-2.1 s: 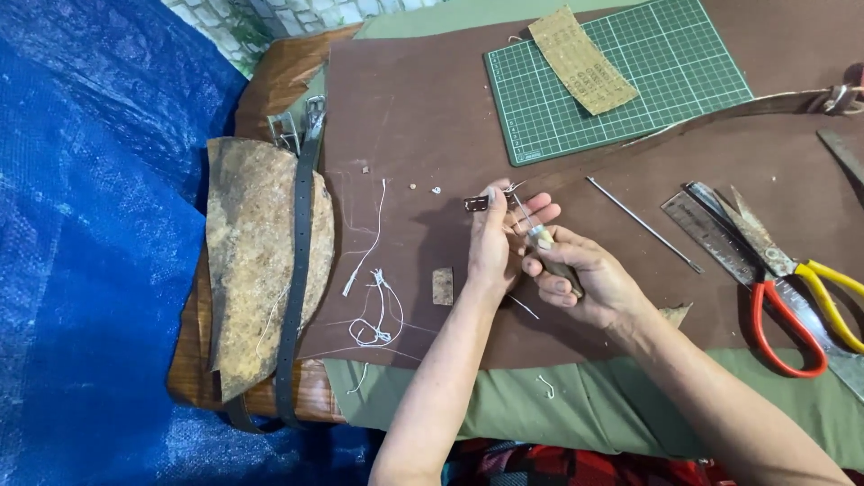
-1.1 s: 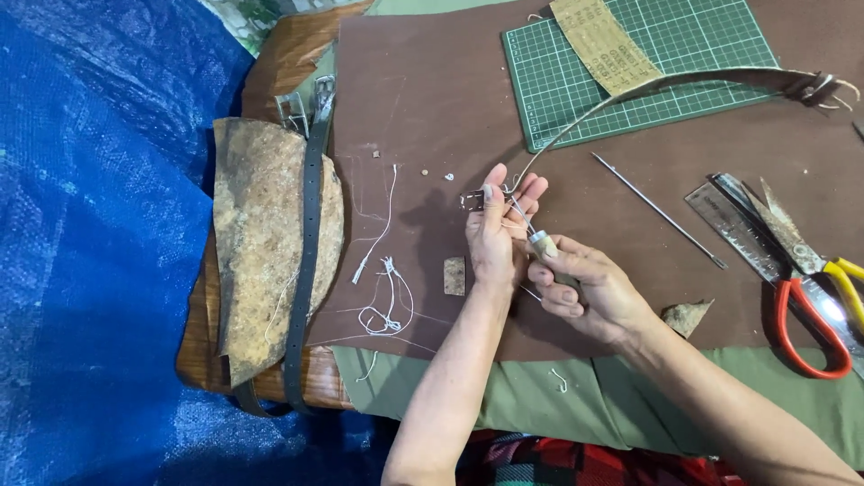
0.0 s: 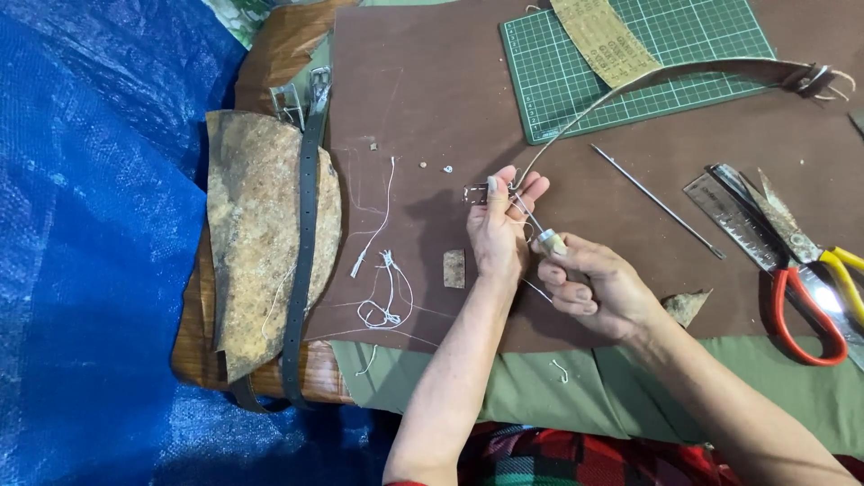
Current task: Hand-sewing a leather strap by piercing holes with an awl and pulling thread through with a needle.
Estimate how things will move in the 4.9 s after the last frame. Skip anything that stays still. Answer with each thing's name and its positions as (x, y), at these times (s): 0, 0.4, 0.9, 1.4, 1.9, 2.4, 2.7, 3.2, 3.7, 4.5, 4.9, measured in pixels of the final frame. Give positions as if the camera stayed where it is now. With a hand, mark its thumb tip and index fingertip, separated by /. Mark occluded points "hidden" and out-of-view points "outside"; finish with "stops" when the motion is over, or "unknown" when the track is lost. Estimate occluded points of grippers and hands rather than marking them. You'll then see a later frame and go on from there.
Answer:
brown leather strap with buckle: (621, 89) (635, 87) (584, 87) (597, 81) (607, 74) (604, 74) (588, 87) (586, 89) (587, 88) (595, 69) (600, 72)
wooden-handled awl: (551, 243) (566, 253) (563, 275) (592, 276) (617, 147) (560, 162) (533, 198) (527, 208) (526, 206) (548, 201) (551, 203)
white sewing thread: (516, 197) (512, 210) (508, 225) (524, 234) (530, 237) (523, 237) (515, 232) (514, 231) stops
left hand: (494, 178)/(512, 167) (504, 178)/(528, 169) (442, 175)/(462, 164) (459, 178)/(483, 161) (466, 182)/(499, 160) (462, 187)/(488, 173) (446, 179)/(455, 163) (449, 180)/(462, 165) (454, 181)/(465, 165) (496, 183)/(497, 163) (503, 188)/(506, 170)
right hand: (554, 252)/(545, 249) (566, 239)/(543, 240) (551, 286)/(570, 264) (569, 290)/(584, 260) (576, 174)/(594, 157) (531, 181)/(542, 142) (529, 210)/(523, 189) (522, 220)/(517, 200) (522, 220)/(517, 199) (550, 207)/(535, 197) (549, 218)/(540, 194)

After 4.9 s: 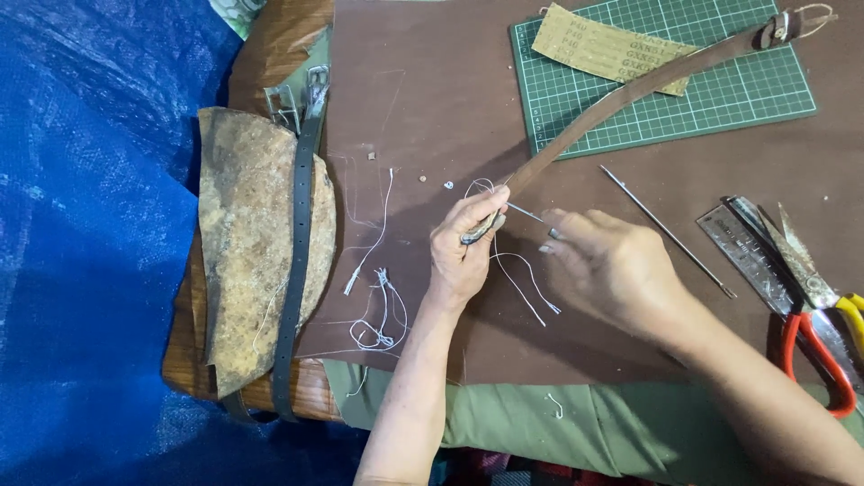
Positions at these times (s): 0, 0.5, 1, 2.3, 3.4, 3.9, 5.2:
brown leather strap with buckle: (616, 100) (622, 102) (593, 120) (663, 249) (637, 168) (622, 173) (638, 157)
wooden-handled awl: (555, 234) (553, 246) (531, 255) (536, 254) (551, 249) (548, 258) (565, 249)
white sewing thread: (508, 259) (506, 257) (494, 256) (516, 282) (504, 291) (499, 249) (513, 235)
left hand: (504, 216)/(508, 198) (494, 209)/(493, 188) (475, 207)/(463, 199) (503, 237)/(515, 238) (481, 239)/(492, 202) (487, 246)/(490, 241) (503, 240)/(496, 243)
right hand: (552, 249)/(544, 223) (543, 234)/(525, 224) (540, 248)/(505, 224) (550, 262)/(527, 237) (559, 266)/(550, 237) (551, 278)/(543, 251) (562, 269)/(556, 239)

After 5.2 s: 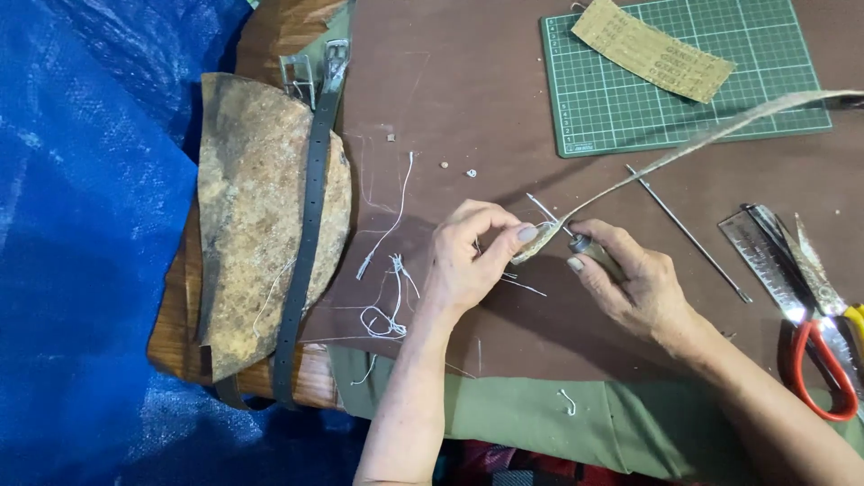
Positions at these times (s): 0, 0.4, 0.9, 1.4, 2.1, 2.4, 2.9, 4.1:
brown leather strap with buckle: (668, 158) (671, 169) (665, 170) (670, 165) (672, 160) (669, 168) (666, 161) (655, 171)
wooden-handled awl: (582, 246) (570, 254) (565, 257) (560, 263) (568, 256) (558, 265) (558, 262) (549, 274)
white sewing thread: (537, 227) (531, 233) (512, 226) (506, 229) (500, 221) (503, 235) (503, 229) (494, 244)
left hand: (526, 232)/(518, 234) (527, 239)/(526, 231) (504, 220)/(497, 232) (494, 207)/(485, 216) (499, 248)/(496, 254) (489, 220)/(487, 222) (485, 212)/(480, 216) (490, 217)/(486, 220)
right hand: (578, 265)/(574, 236) (566, 271)/(563, 240) (563, 275)/(556, 245) (561, 283)/(552, 252) (566, 274)/(558, 244) (558, 283)/(548, 254) (558, 281)/(550, 251) (550, 289)/(538, 260)

